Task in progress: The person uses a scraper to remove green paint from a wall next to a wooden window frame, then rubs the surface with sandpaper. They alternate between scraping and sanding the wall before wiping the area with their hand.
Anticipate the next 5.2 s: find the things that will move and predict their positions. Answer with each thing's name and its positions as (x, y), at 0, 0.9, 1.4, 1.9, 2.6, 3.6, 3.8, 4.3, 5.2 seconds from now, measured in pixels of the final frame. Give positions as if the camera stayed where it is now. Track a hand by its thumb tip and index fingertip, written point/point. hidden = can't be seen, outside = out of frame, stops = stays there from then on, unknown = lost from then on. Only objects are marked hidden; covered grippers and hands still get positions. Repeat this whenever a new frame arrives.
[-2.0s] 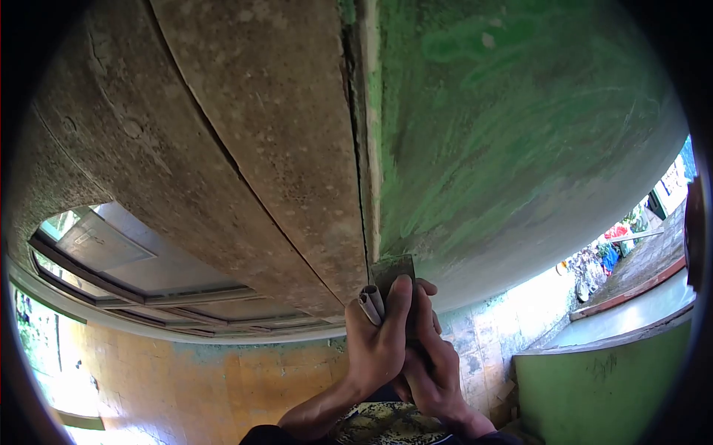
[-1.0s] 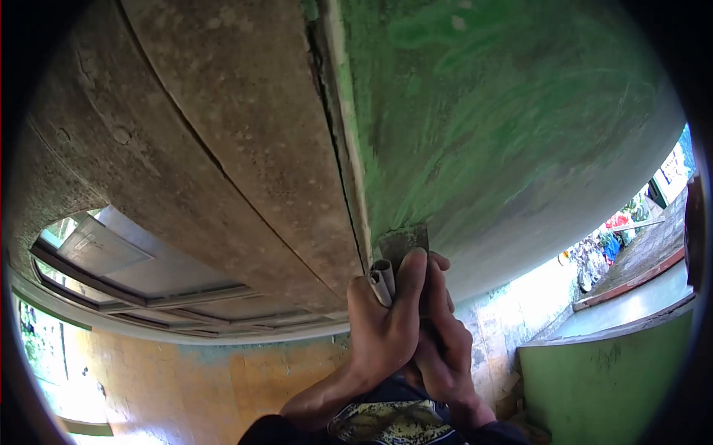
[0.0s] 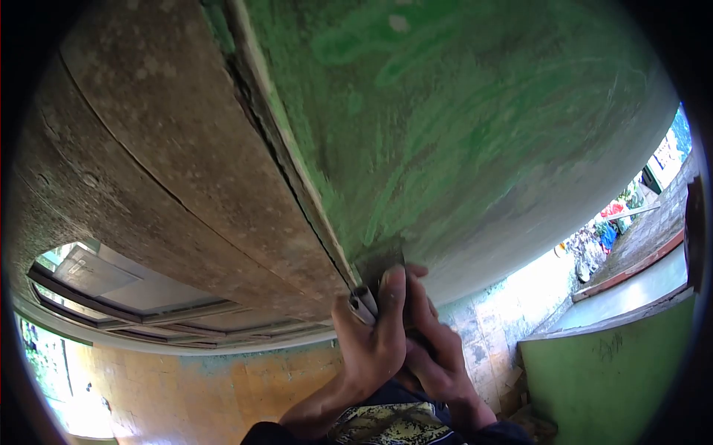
metal paint scraper: (379, 264) (380, 283) (381, 283) (381, 280) (376, 271) (367, 272) (369, 277) (370, 276) (371, 271)
rolled sandpaper: (363, 305) (367, 314) (369, 313) (369, 310) (359, 308) (345, 311) (352, 316) (353, 314) (354, 308)

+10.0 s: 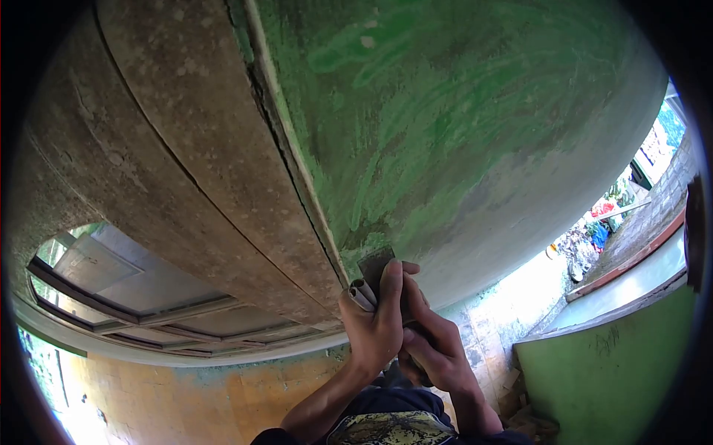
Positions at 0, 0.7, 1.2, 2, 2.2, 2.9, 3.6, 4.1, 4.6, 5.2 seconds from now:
left hand: (392, 265)/(411, 272) (392, 267)/(409, 274) (392, 265)/(407, 276) (401, 256)/(417, 266) (398, 254)/(416, 262) (395, 255)/(414, 262) (399, 262)/(417, 269) (400, 254)/(416, 265) (400, 256)/(422, 261) (402, 264)/(423, 256)

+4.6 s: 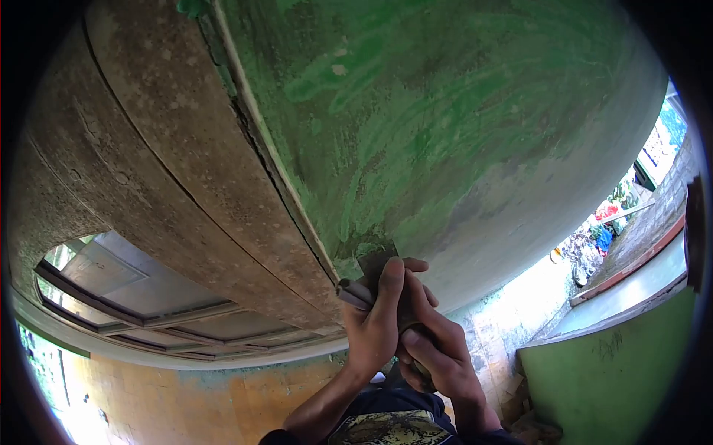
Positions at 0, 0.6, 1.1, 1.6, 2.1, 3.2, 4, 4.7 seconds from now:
left hand: (392, 264)/(415, 268) (395, 272)/(416, 263) (399, 257)/(419, 248) (400, 263)/(418, 260) (391, 265)/(411, 266) (400, 264)/(420, 264) (400, 263)/(417, 266) (400, 262)/(414, 270)

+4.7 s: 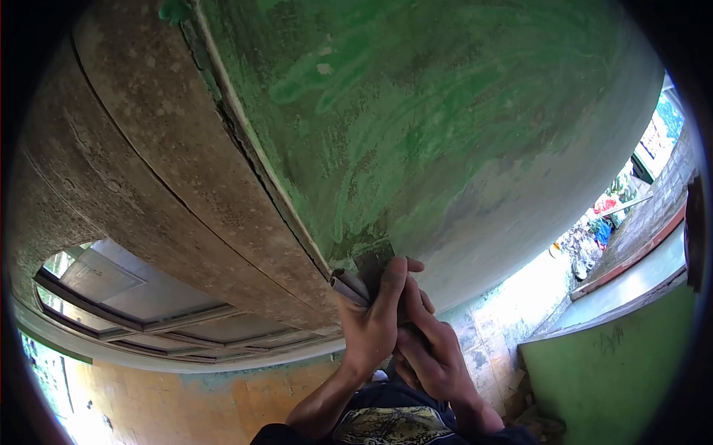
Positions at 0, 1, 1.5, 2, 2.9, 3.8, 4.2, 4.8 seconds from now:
metal paint scraper: (374, 263) (377, 267) (384, 264) (372, 244) (375, 261) (449, 364) (437, 345) (379, 313)
rolled sandpaper: (350, 287) (356, 291) (360, 287) (346, 266) (352, 282) (334, 398) (342, 397) (289, 362)
left hand: (397, 260)/(412, 268) (400, 263)/(416, 271) (404, 261)/(420, 271) (398, 244)/(414, 258) (396, 249)/(411, 263) (333, 394)/(324, 403) (352, 397)/(345, 398) (279, 334)/(266, 316)
right hand: (403, 333)/(403, 277) (407, 336)/(402, 282) (406, 334)/(407, 279) (404, 328)/(405, 268) (404, 337)/(403, 277) (454, 370)/(455, 352) (445, 354)/(436, 337) (408, 350)/(389, 306)

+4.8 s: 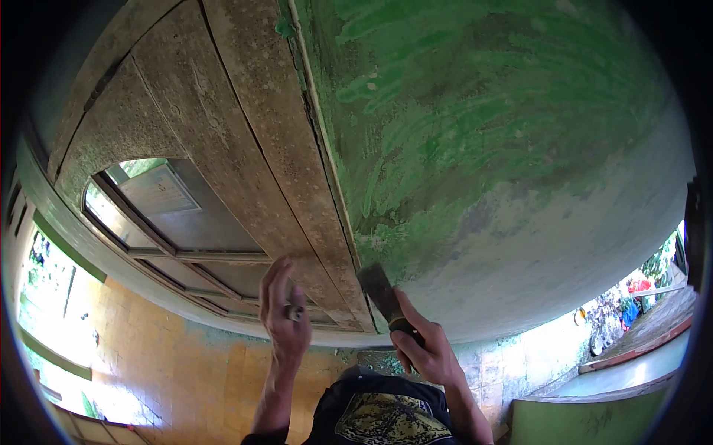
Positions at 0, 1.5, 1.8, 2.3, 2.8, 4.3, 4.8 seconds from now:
metal paint scraper: (385, 298) (386, 247) (389, 246) (390, 246) (409, 234) stops
rolled sandpaper: (294, 313) (380, 321) (386, 323) (390, 324) (401, 315) (407, 314) (406, 313)
left hand: (296, 286)/(291, 268) (391, 285)/(404, 269) (391, 292)/(404, 276) (392, 292)/(404, 277) (402, 285)/(409, 271) (413, 288)/(417, 275) (412, 284)/(414, 271)
right hand: (399, 340)/(397, 295) (376, 324)/(390, 287) (378, 328)/(393, 288) (378, 327)/(390, 291) (383, 321)/(392, 291) (387, 328)/(394, 306) (382, 325)/(385, 309)

